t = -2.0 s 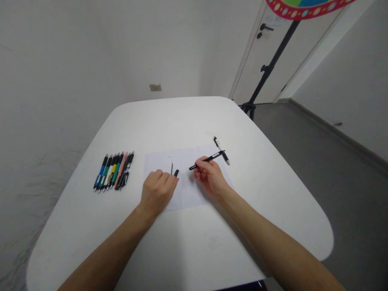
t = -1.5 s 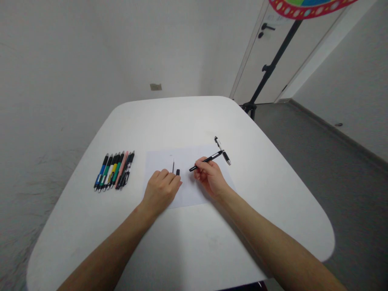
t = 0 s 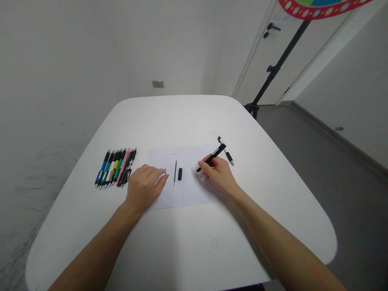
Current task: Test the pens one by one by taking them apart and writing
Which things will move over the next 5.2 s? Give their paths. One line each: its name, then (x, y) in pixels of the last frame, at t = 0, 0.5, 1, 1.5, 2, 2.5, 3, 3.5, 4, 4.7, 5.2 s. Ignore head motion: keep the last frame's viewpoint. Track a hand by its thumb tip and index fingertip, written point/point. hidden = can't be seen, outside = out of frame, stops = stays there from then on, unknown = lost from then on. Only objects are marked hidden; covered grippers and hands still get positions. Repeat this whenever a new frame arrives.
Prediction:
black pen barrel: (212, 158) (215, 153) (212, 164) (207, 167) (206, 167) (206, 167) (206, 168) (202, 169) (202, 170) (202, 167) (214, 156)
left hand: (166, 174)/(165, 175) (169, 178)/(165, 176) (170, 193)/(153, 192) (170, 197)/(154, 192) (162, 189)/(148, 185) (163, 190)/(150, 185) (163, 191)/(149, 185) (163, 192)/(149, 185) (162, 190)/(148, 184) (170, 188)/(154, 184) (181, 184)/(181, 180)
right hand: (199, 162)/(201, 167) (204, 158)/(205, 156) (208, 172)/(207, 167) (204, 174)/(203, 160) (203, 173)/(199, 171) (197, 174)/(194, 172) (207, 166)/(206, 164) (203, 169)/(202, 170) (209, 163)/(211, 169) (203, 170)/(206, 177) (212, 156)/(213, 161)

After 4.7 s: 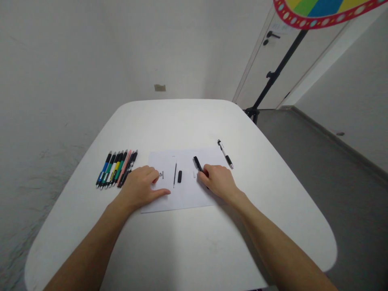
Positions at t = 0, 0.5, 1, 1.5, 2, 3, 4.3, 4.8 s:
black pen barrel: (201, 170) (213, 159) (213, 156) (213, 157) (217, 155) (210, 161) stops
small white plastic pen part: (194, 175) (194, 175) (197, 173) (200, 172) (203, 170) (190, 167) hidden hidden
left hand: (169, 190)/(153, 186) (180, 186)/(181, 182) (195, 178)/(194, 179) (198, 178)/(195, 180) (198, 173)/(202, 176) (187, 169)/(188, 170) (188, 171)/(183, 171) (192, 174)/(191, 168)
right hand: (202, 172)/(205, 179) (211, 159)/(211, 164) (208, 160)/(213, 162) (207, 160)/(213, 163) (211, 156)/(215, 159) (203, 160)/(206, 161) stops

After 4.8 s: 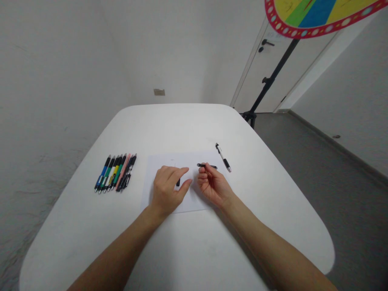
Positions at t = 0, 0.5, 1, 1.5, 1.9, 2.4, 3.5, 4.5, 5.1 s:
black rubber pen grip: (178, 182) (178, 182) (178, 182) (178, 182) (178, 182) (178, 182) (177, 179) (188, 171) (188, 171)
left hand: (190, 178)/(189, 172) (191, 179)/(191, 174) (190, 177)/(187, 176) (189, 176)/(188, 177) (189, 176)/(189, 179) (170, 167)/(172, 168) (177, 179)/(176, 176) (186, 174)/(183, 171) (187, 174)/(182, 170)
right hand: (202, 162)/(205, 166) (201, 162)/(202, 168) (196, 168)/(197, 169) (196, 168)/(198, 168) (197, 166)/(197, 170) (199, 164)/(200, 168) stops

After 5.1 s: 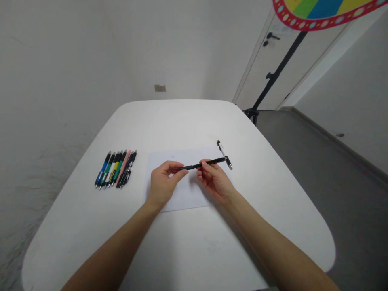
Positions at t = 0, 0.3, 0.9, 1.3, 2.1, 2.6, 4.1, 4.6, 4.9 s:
black pen barrel: (210, 162) (206, 167) (207, 170) (211, 165) (210, 165) (210, 164) (208, 167) stops
black rubber pen grip: (189, 167) (190, 170) (188, 171) (196, 166) (196, 166) (196, 165) (198, 167) (196, 169) (195, 169)
thin ink refill: (175, 165) (175, 165) (175, 165) (175, 165) (182, 172) (185, 172) stops
left hand: (187, 170)/(182, 167) (189, 172)/(186, 169) (189, 173)/(187, 170) (169, 167)/(171, 166) (180, 176)/(178, 176) (178, 176)/(179, 177) (194, 176)/(187, 163) (185, 169)/(184, 172) (187, 170)/(186, 174)
right hand: (202, 162)/(202, 163) (196, 168)/(197, 165) (191, 174)/(192, 167) (202, 162)/(200, 163) (201, 162)/(199, 162) (202, 161)/(200, 162) (201, 161)/(200, 164) stops

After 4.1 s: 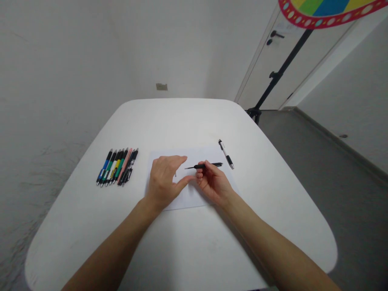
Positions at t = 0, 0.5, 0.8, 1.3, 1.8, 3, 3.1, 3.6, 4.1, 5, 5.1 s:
small metal spring: (176, 174) (176, 174) (176, 174) (176, 174) (175, 172) (186, 169) stops
left hand: (194, 175)/(188, 161) (186, 168)/(185, 171) (188, 169)/(187, 173) (189, 171)/(184, 162) (180, 172)/(175, 175) (181, 168)/(180, 171) (182, 168)/(180, 171) (181, 168)/(180, 171) (181, 168)/(180, 171) (184, 170)/(182, 172) (185, 170)/(183, 172)
right hand: (202, 160)/(201, 163) (200, 160)/(202, 164) (200, 161)/(200, 164) (200, 162)/(200, 164) (202, 159)/(202, 163) (203, 160)/(202, 163) (202, 160)/(202, 163) (203, 160)/(201, 163) (203, 160)/(202, 163) (197, 163)/(195, 167) (196, 163)/(194, 167)

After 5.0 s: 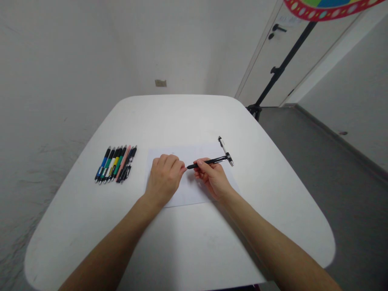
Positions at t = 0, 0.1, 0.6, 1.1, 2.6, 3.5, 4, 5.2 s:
silver pen tip cone: hidden hidden (160, 172) (161, 170) (186, 167) (187, 167) hidden (181, 169)
left hand: (185, 167)/(182, 169) (186, 167)/(184, 170) (158, 153)/(157, 157) (161, 170)/(161, 172) (187, 167)/(183, 167) (187, 168)/(186, 168) (185, 166)/(186, 176) (186, 171)/(186, 167)

